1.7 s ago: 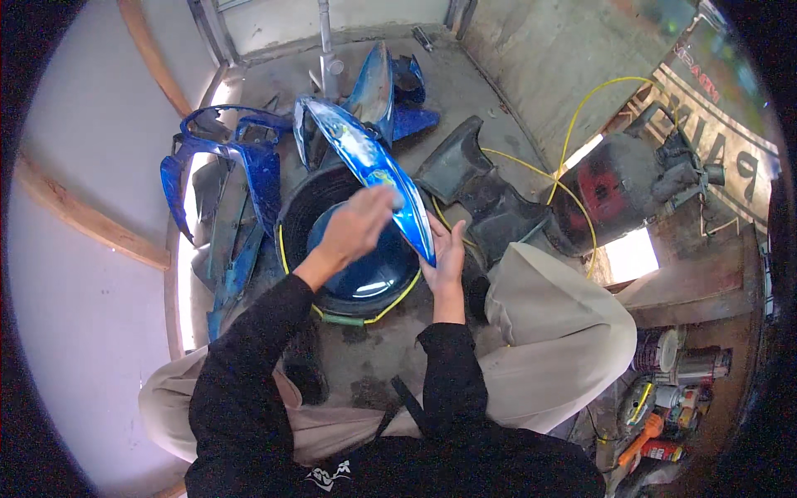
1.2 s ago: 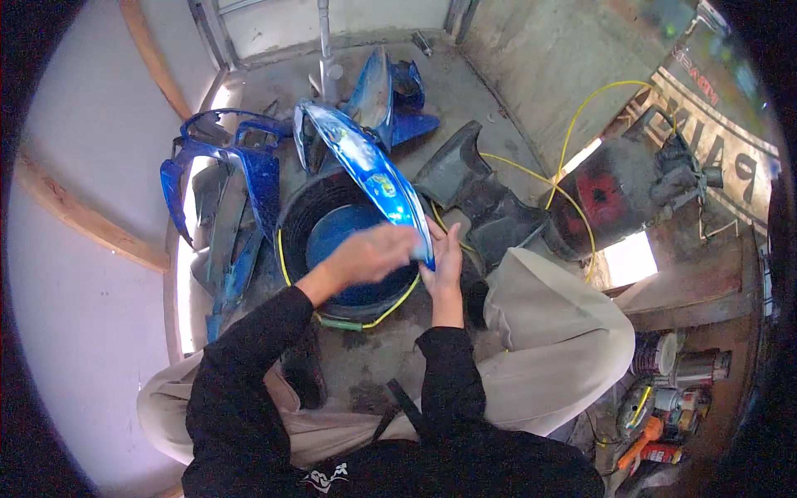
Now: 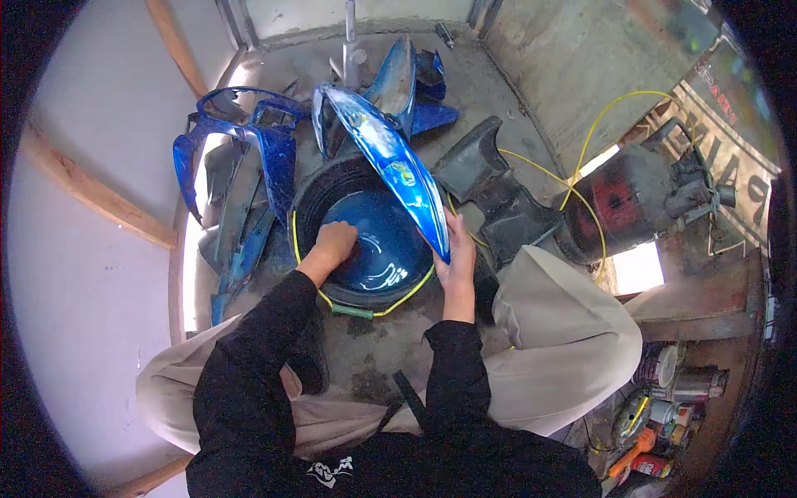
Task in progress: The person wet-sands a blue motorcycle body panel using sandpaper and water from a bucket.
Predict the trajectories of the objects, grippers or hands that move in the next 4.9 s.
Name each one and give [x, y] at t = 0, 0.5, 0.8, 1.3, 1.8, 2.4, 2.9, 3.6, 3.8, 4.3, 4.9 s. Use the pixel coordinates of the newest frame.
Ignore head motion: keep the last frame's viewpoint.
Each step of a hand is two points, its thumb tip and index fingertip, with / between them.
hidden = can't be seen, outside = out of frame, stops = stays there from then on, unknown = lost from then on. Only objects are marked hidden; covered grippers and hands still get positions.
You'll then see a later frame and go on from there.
round sandpaper disc, grey-blue and red: [365, 225] [357, 245] [367, 245] [382, 206] [418, 173] [435, 181] [376, 213] [361, 231] [355, 229] [362, 245] [371, 172]
left hand: [346, 242]/[350, 236] [344, 252]/[354, 250] [357, 239]/[365, 234] [372, 199]/[380, 195] [399, 166]/[408, 157] [413, 174]/[421, 165] [361, 201]/[372, 194] [351, 238]/[354, 234] [342, 227]/[351, 215] [343, 234]/[356, 231] [351, 167]/[369, 163]

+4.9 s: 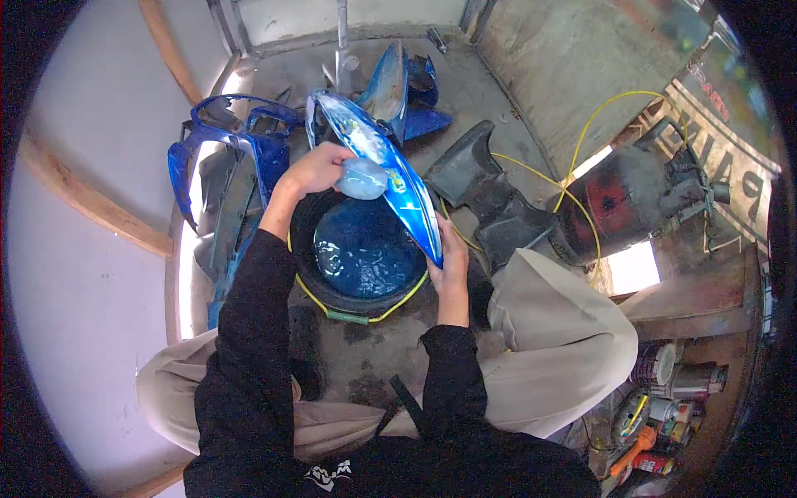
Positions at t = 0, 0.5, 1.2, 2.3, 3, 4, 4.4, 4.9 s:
long blue motorcycle body panel with sticker: [387, 162] [381, 160] [382, 160] [382, 163] [384, 167] [364, 167] [360, 167] [371, 162]
round sandpaper disc, grey-blue and red: [362, 179] [384, 168] [388, 207] [365, 250] [378, 167] [348, 244] [344, 247] [354, 251]
left hand: [342, 174]/[360, 170] [366, 153]/[382, 143] [375, 189]/[391, 185] [345, 239]/[358, 236] [362, 145]/[377, 143] [336, 222]/[351, 223] [335, 227]/[342, 225] [338, 240]/[351, 238]
right hand: [449, 217]/[431, 210] [449, 217]/[431, 210] [452, 216]/[430, 210] [459, 215]/[430, 209] [460, 216]/[431, 208] [414, 222]/[407, 211] [437, 211]/[405, 208] [453, 214]/[411, 205]

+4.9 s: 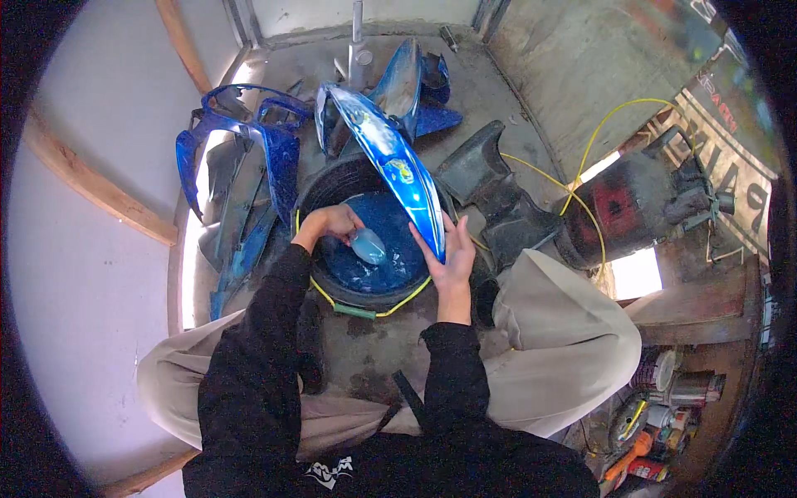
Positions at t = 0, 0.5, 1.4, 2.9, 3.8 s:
round sandpaper disc, grey-blue and red: [367, 245] [372, 150] [363, 228] [405, 166] [383, 159]
left hand: [352, 233]/[365, 231] [355, 141]/[372, 138] [349, 204]/[366, 206] [384, 146]/[400, 145] [370, 153]/[372, 137]
right hand: [472, 212]/[430, 201] [452, 212]/[434, 200] [446, 213]/[431, 201] [446, 214]/[436, 201] [437, 213]/[428, 206]

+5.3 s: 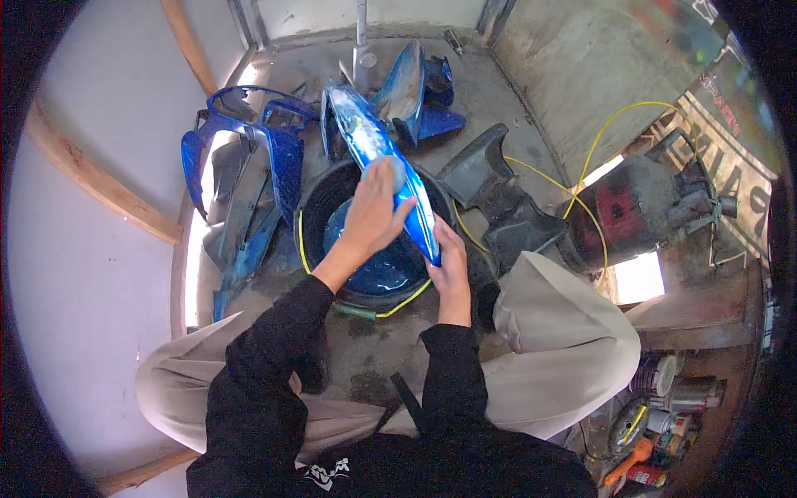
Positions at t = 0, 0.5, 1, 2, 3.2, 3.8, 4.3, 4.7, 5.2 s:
round sandpaper disc, grey-blue and red: [391, 174] [390, 172] [422, 245] [422, 250] [402, 178] [418, 230] [407, 212] [395, 184] [420, 240]
left hand: [416, 205]/[392, 164] [412, 202]/[400, 161] [399, 253]/[430, 235] [400, 255]/[426, 242] [394, 205]/[409, 182] [408, 241]/[427, 222] [401, 230]/[424, 206] [398, 218]/[412, 197] [409, 251]/[427, 234]
right hand: [435, 219]/[426, 209] [436, 220]/[425, 208] [440, 220]/[429, 208] [439, 221]/[428, 208] [441, 217]/[425, 206] [451, 214]/[426, 206] [450, 213]/[426, 204] [451, 214]/[425, 206] [444, 218]/[428, 207]

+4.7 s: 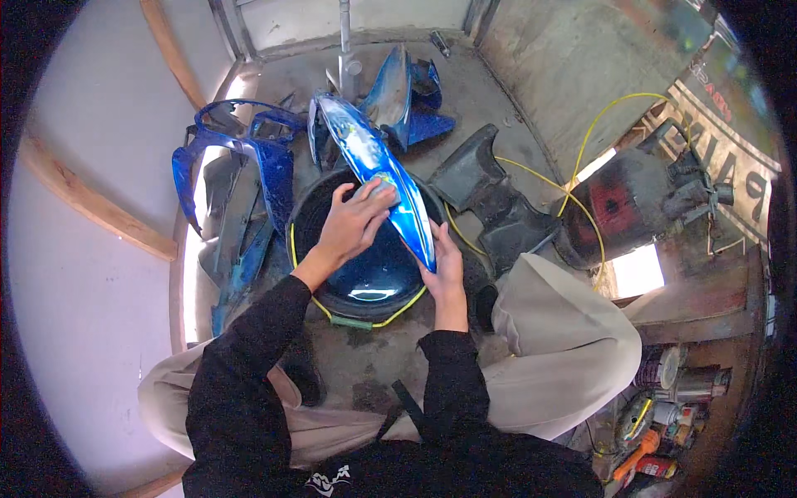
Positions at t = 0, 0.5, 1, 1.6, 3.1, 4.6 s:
round sandpaper disc, grey-blue and red: [385, 193] [413, 247] [401, 216] [419, 255] [407, 238] [404, 232]
left hand: [390, 227]/[403, 205] [403, 259]/[420, 241] [396, 232]/[408, 220] [405, 260]/[421, 249] [396, 246]/[411, 230] [392, 242]/[410, 229]

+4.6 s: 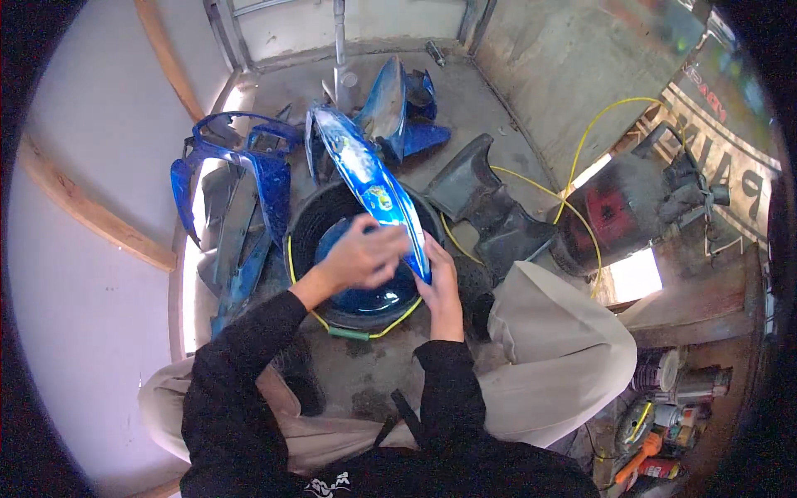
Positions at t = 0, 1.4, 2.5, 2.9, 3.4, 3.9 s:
round sandpaper disc, grey-blue and red: [398, 243] [407, 254] [396, 236] [377, 211] [414, 270] [373, 211]
left hand: [387, 253]/[404, 240] [398, 255]/[412, 239] [389, 250]/[403, 235] [386, 239]/[398, 222] [401, 277]/[416, 265] [387, 236]/[399, 219]

